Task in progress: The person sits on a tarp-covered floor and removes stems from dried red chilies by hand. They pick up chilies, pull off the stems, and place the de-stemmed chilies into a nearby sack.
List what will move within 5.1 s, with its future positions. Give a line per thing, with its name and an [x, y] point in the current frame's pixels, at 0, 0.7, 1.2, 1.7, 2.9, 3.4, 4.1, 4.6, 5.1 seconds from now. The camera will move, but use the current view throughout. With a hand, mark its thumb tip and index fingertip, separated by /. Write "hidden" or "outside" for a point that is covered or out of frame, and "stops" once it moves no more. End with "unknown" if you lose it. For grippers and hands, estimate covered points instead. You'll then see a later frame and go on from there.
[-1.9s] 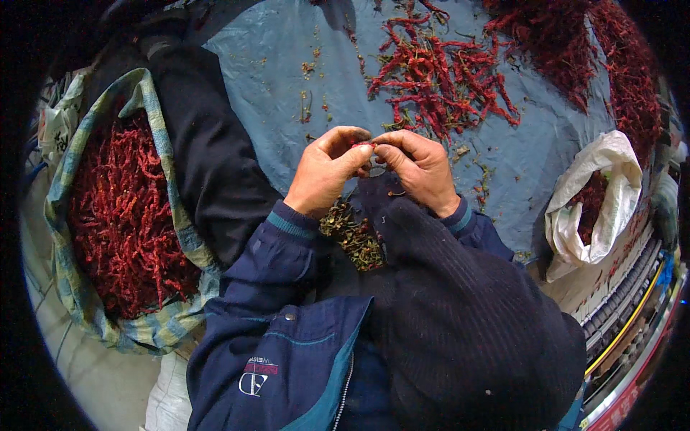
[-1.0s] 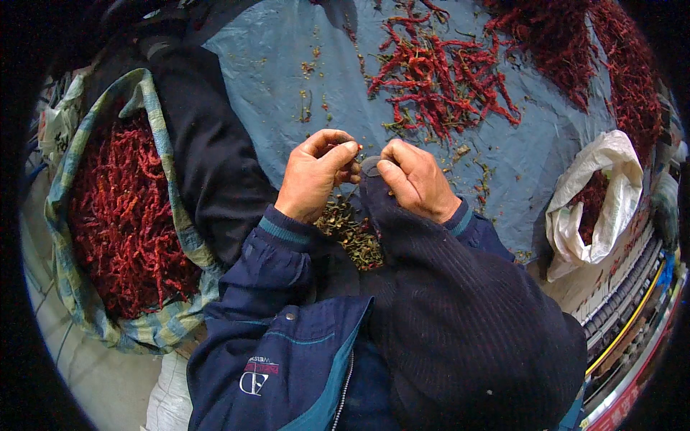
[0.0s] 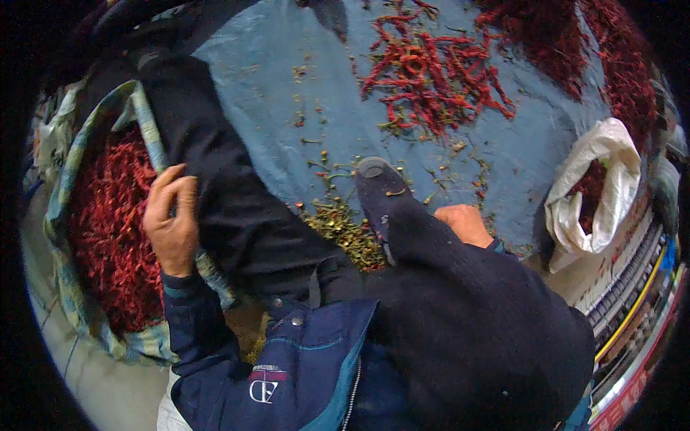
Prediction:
bunch of dried red chilies: hidden [417, 109] [397, 135] [388, 146] [332, 146] [342, 139] [370, 163] [357, 162] [323, 150]
left hand: [187, 182]/[187, 177] [384, 145]/[385, 141] [397, 139]/[397, 132] [396, 145]/[392, 146] [343, 136]/[348, 140] [353, 124]/[364, 130] [378, 130]/[390, 138] [365, 132]/[376, 119] [322, 125]/[333, 126]
right hand: [428, 221]/[441, 225] [416, 130]/[420, 125] [407, 133]/[404, 135] [404, 136]/[398, 137] [403, 99]/[404, 86] [395, 150]/[394, 138] [423, 110]/[418, 104] [415, 130]/[411, 128] [379, 112]/[389, 109]

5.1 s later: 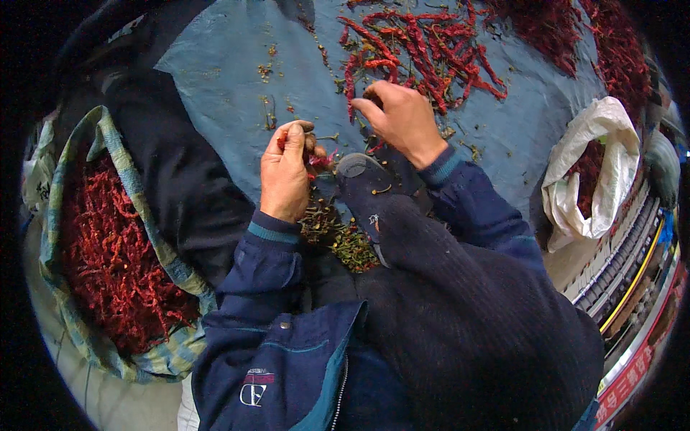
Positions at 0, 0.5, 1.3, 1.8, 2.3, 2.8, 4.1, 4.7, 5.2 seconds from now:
bunch of dried red chilies: [302, 151] [316, 122] [330, 146] [338, 152] [304, 170] [333, 149] [352, 138] [338, 142] [344, 139]
slender dried red chili: [349, 86] [338, 111] [360, 139] hidden hidden hidden hidden hidden hidden
orange-red dried chili: hidden [397, 107] [397, 107] [397, 107] [397, 107] [392, 124] [374, 132] hidden hidden
left hand: [297, 125]/[310, 124] [342, 107]/[343, 101] [363, 146]/[363, 147] [356, 144]/[356, 144] [296, 126]/[311, 134] [356, 137]/[361, 138] [375, 129]/[376, 135] [368, 130]/[365, 135] [374, 129]/[376, 130]
right hand: [360, 104]/[372, 98] [345, 145]/[358, 139] [372, 121]/[364, 133] [364, 137]/[364, 135] [414, 146]/[427, 151] [391, 126]/[401, 125] [388, 137]/[394, 132] [415, 90]/[422, 78] [423, 110]/[432, 104]

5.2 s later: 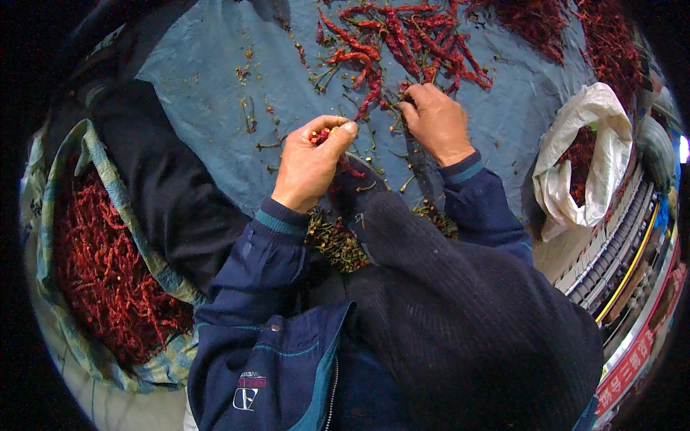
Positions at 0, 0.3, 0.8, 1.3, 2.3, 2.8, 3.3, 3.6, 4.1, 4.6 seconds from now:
bunch of dried red chilies: [323, 138] [349, 141] [348, 144] [328, 152] [335, 127] [324, 152] [308, 132] [339, 126] [336, 142] [301, 153]
dried red chili: [415, 95] [391, 122] [373, 135] [338, 137] hidden hidden hidden hidden hidden hidden
dark red wrinkled chili: hidden hidden hidden [365, 99] [365, 99] [365, 99] [366, 102] [367, 114] [348, 175] hidden
left hand: [354, 127]/[356, 127] [376, 129]/[374, 112] [372, 138]/[365, 129] [330, 112]/[343, 119] [358, 125]/[354, 115] [331, 122]/[337, 119] [335, 121]/[333, 118] [362, 123]/[356, 111] [362, 130]/[366, 128] [306, 118]/[309, 119]
right hand: [405, 104]/[413, 97] [401, 111]/[399, 108] [381, 125]/[377, 125] [386, 78]/[399, 80] [371, 116]/[367, 114] [368, 135]/[373, 157] [387, 95]/[393, 85] [374, 124]/[376, 107] [378, 116]/[370, 123] [381, 127]/[384, 115]

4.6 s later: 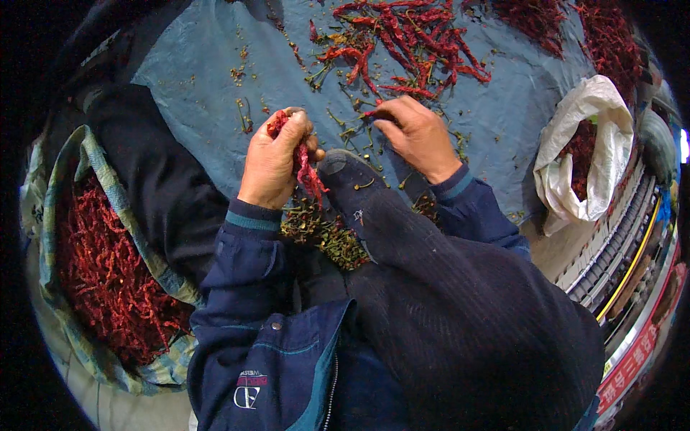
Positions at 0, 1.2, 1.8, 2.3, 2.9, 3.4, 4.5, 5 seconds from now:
bunch of dried red chilies: [299, 151] [330, 156] [325, 162] [324, 134] [319, 128] [318, 130] [336, 140] [307, 141]
dried red chili: [373, 111] [349, 149] hidden hidden hidden hidden hidden hidden
thin dried red chili: [365, 71] [365, 71] [365, 71] [365, 71] [365, 71] [368, 77] [349, 144] hidden
left hand: [303, 116]/[306, 116] [359, 152]/[361, 150] [341, 130]/[353, 130] [352, 126]/[345, 124] [345, 124]/[336, 119] [337, 113]/[338, 110] [356, 131]/[359, 134] [331, 128]/[331, 123]
right hand: [379, 123]/[382, 111] [378, 132]/[368, 140] [382, 126]/[381, 141] [384, 96]/[395, 93] [378, 100]/[390, 95] [373, 110]/[383, 109] [359, 123]/[365, 120] [355, 61]/[365, 42]

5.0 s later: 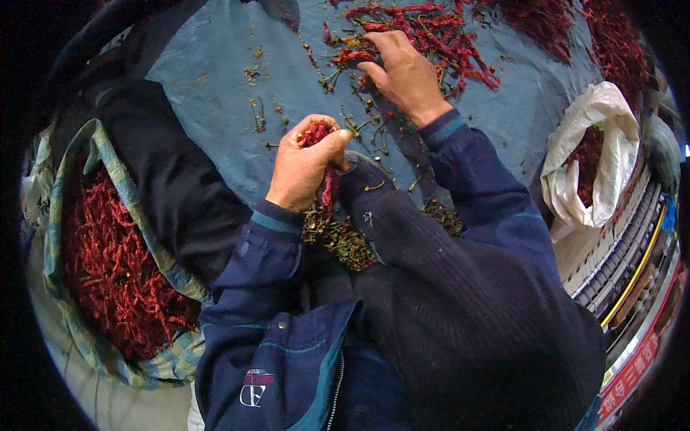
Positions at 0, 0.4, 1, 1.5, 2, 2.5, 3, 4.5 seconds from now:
bunch of dried red chilies: [318, 142] [322, 133] [323, 156] [357, 148] [331, 132] [343, 144] [300, 153] hidden
curved orange-red chili: [358, 56] [366, 122] [343, 150] hidden hidden hidden hidden hidden
dried red chili: [412, 87] [412, 87] [418, 89] [377, 125] [360, 130] [360, 138] hidden hidden
left hand: [342, 130]/[343, 125] [341, 116]/[343, 108] [333, 125]/[340, 120] [372, 135]/[373, 119] [355, 127]/[350, 117] [368, 145]/[360, 135] [310, 139]/[316, 125] [278, 178]/[285, 146]
right hand: [365, 64]/[376, 46] [361, 115]/[358, 113] [419, 98]/[427, 87] [388, 120]/[378, 114] [383, 123]/[368, 117] [374, 133]/[373, 130] [380, 124]/[372, 132] [442, 108]/[441, 114]

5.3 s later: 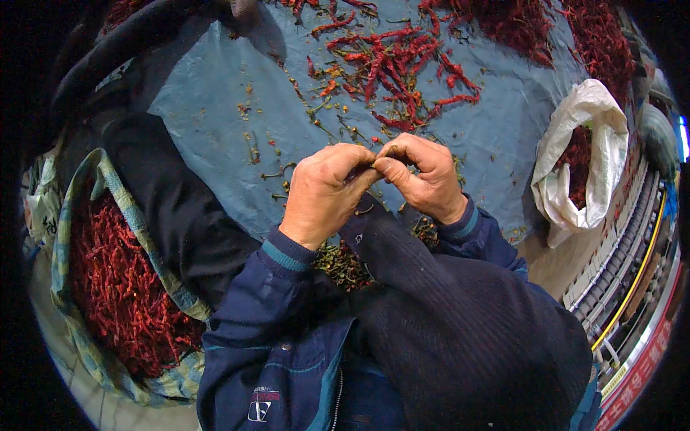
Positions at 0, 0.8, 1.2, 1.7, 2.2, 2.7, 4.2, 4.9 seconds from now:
small bunch of dried red chilies: [367, 167] [380, 196] [354, 175] [368, 162] [371, 172] [331, 180] [397, 210] [371, 199]
dried red chili: [392, 122] [392, 122] [392, 122] [401, 115] [387, 167] hidden hidden hidden
left hand: [372, 171]/[369, 157] [378, 202]/[377, 194] [363, 178]/[366, 175] [383, 160]/[383, 147] [380, 172]/[381, 160] [348, 168]/[355, 170] [407, 210]/[402, 198] [391, 193]/[386, 200]
right hand: [380, 163]/[384, 159] [396, 167]/[392, 179] [422, 128]/[428, 119] [417, 131]/[423, 125] [394, 177]/[397, 173] [402, 164]/[402, 159] [426, 207]/[422, 197] [405, 189]/[408, 192]

